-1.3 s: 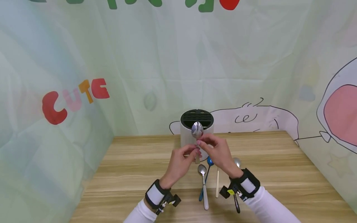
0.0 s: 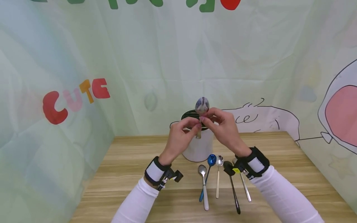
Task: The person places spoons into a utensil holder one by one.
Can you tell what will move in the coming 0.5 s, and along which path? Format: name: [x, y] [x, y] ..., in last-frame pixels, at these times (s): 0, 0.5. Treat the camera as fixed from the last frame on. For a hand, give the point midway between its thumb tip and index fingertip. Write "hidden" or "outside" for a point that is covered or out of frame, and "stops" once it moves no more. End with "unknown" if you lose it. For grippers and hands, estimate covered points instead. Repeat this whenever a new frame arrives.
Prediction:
steel spoon with wooden handle: [201, 117] [199, 110]
left hand: [194, 125] [193, 115]
right hand: [195, 118] [194, 110]

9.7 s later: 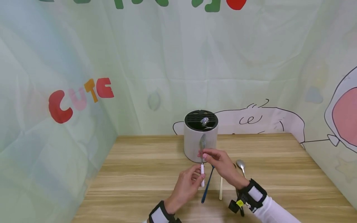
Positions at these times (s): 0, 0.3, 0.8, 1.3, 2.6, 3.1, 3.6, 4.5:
steel spoon with white handle: [202, 161] [203, 162] [204, 148] [203, 127] [199, 117] [199, 120] [198, 122] [198, 126]
left hand: [198, 171] [199, 172] [199, 152] [197, 129] [192, 114] [192, 120] [190, 123] [190, 124]
right hand: [195, 152] [196, 154] [198, 143] [196, 123] [193, 111] [193, 117] [192, 123] [193, 125]

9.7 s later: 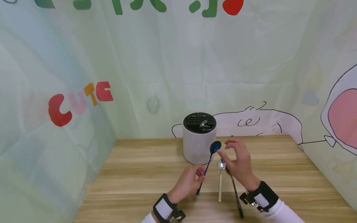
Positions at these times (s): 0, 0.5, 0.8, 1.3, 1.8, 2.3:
blue metallic spoon: [207, 167] [208, 162] [208, 163] [210, 152] [208, 135] [203, 118]
left hand: [199, 174] [199, 170] [201, 169] [203, 156] [202, 137] [197, 120]
right hand: [214, 148] [205, 152] [203, 154] [204, 144] [203, 129] [198, 110]

